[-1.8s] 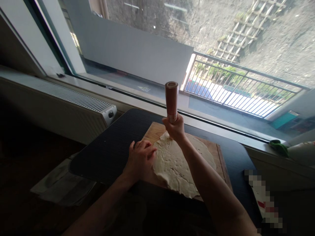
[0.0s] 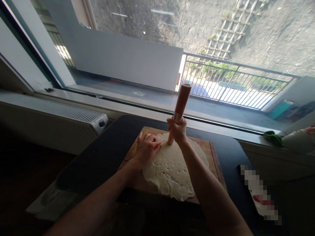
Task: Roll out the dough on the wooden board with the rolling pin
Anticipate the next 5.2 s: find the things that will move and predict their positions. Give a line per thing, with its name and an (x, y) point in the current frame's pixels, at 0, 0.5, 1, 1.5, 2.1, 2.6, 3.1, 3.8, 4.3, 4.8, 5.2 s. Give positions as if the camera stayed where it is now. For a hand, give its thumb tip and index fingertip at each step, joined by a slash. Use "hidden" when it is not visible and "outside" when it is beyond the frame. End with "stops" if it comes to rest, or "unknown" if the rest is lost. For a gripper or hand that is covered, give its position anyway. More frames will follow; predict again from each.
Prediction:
wooden rolling pin with label: (178, 118) (174, 134) (174, 148) (181, 147) (181, 148) (181, 148) (179, 149) (168, 167) (152, 157) (188, 178) (191, 159)
left hand: (160, 145)/(162, 144) (146, 170)/(150, 168) (146, 183)/(153, 184) (148, 179)/(151, 184) (151, 182)/(153, 181) (152, 190)/(159, 188) (153, 194)/(159, 194) (136, 183)/(144, 180) (133, 179)/(139, 178) (154, 173)/(158, 167) (153, 173)/(157, 165)
right hand: (169, 120)/(172, 123) (163, 135)/(168, 139) (159, 150)/(163, 156) (166, 148)/(171, 152) (167, 148)/(171, 154) (166, 149)/(170, 155) (166, 149)/(170, 154) (145, 170)/(153, 178) (139, 162)/(146, 169) (170, 176)/(179, 185) (171, 158)/(178, 165)

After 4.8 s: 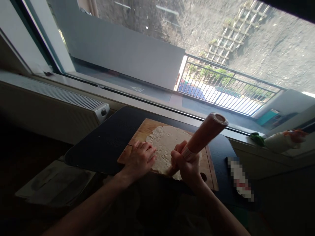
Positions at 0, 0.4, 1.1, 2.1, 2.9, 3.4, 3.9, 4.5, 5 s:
wooden rolling pin with label: (188, 153) (190, 140) (191, 130) (187, 143) (178, 126) (158, 122) (159, 125) (153, 126) (157, 128)
left hand: (155, 156)/(159, 151) (155, 156)/(158, 151) (155, 156)/(158, 148) (161, 141)/(161, 132) (150, 135)/(152, 127) (150, 128)/(153, 123) (151, 128)/(154, 125) (146, 131)/(146, 130) (152, 136)/(155, 128)
right hand: (174, 151)/(180, 158) (175, 138)/(179, 145) (180, 128)/(182, 132) (180, 140)/(181, 139) (173, 128)/(171, 124) (164, 123)/(158, 121) (168, 125)/(158, 123) (156, 117)/(153, 116) (157, 122)/(155, 121)

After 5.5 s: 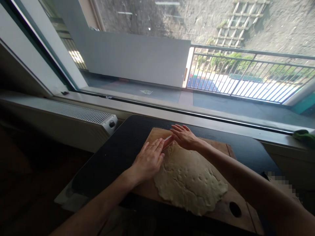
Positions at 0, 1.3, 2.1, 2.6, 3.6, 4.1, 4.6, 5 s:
wooden rolling pin with label: (167, 141) (155, 148) (170, 146) (168, 148) (160, 144) (173, 128) (178, 135) (179, 140)
left hand: (162, 152)/(163, 141) (152, 161)/(151, 148) (169, 169)/(170, 151) (170, 169)/(169, 152) (152, 152)/(154, 141) (165, 133)/(169, 129) (171, 134)/(172, 129) (169, 139)/(172, 133)
right hand: (170, 134)/(168, 130) (146, 130)/(149, 130) (164, 133)/(163, 128) (165, 134)/(163, 129) (167, 132)/(167, 133) (178, 123)/(178, 124) (182, 133)/(183, 128) (182, 143)/(185, 132)

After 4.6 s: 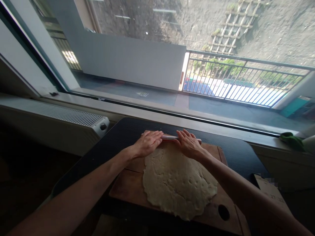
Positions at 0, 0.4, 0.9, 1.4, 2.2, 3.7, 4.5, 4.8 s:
wooden rolling pin with label: (170, 138) (171, 142) (169, 146) (171, 146) (178, 139) (187, 137) (212, 144) (203, 147)
left hand: (162, 137)/(164, 132) (160, 141)/(164, 136) (158, 145)/(162, 141) (157, 151)/(162, 145) (171, 132)/(170, 128) (177, 136)/(178, 130) (208, 136)/(205, 139) (200, 139)/(201, 136)
right hand: (174, 136)/(176, 130) (173, 146)/(177, 134) (173, 156)/(177, 142) (189, 153)/(181, 150) (187, 145)/(185, 136) (203, 149)/(197, 140) (222, 157)/(218, 147) (213, 168)/(212, 150)

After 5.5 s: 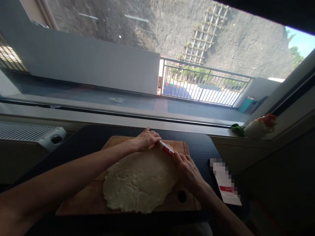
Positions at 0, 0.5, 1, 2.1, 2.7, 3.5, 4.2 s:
wooden rolling pin with label: (167, 149) (185, 153) (182, 154) (175, 155) (167, 178) (165, 190) (153, 186)
left hand: (157, 144)/(163, 142) (189, 143)/(188, 142) (186, 144)/(187, 140) (178, 145)/(179, 140) (154, 188)/(159, 179) (148, 212)/(160, 190) (136, 198)/(140, 190)
right hand: (179, 166)/(173, 153) (185, 171)/(188, 157) (178, 173)/(184, 158) (173, 181)/(176, 162) (189, 179)/(179, 175) (170, 160)/(170, 152) (171, 165)/(172, 170)

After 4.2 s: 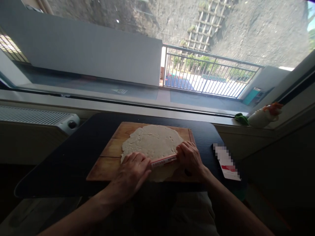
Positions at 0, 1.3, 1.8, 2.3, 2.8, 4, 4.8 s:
wooden rolling pin with label: (163, 161) (161, 167) (155, 161) (160, 179) (160, 182) (149, 178) (148, 170)
left hand: (149, 168)/(152, 164) (147, 172)/(145, 167) (140, 162)/(144, 152) (143, 187)/(145, 179) (144, 192)/(145, 184) (132, 185)/(133, 179) (131, 177)/(132, 170)
right hand: (178, 145)/(178, 150) (177, 154)/(178, 160) (170, 146)/(171, 149) (177, 163)/(180, 169) (177, 162)/(180, 169) (168, 161)/(171, 169) (166, 154)/(169, 161)

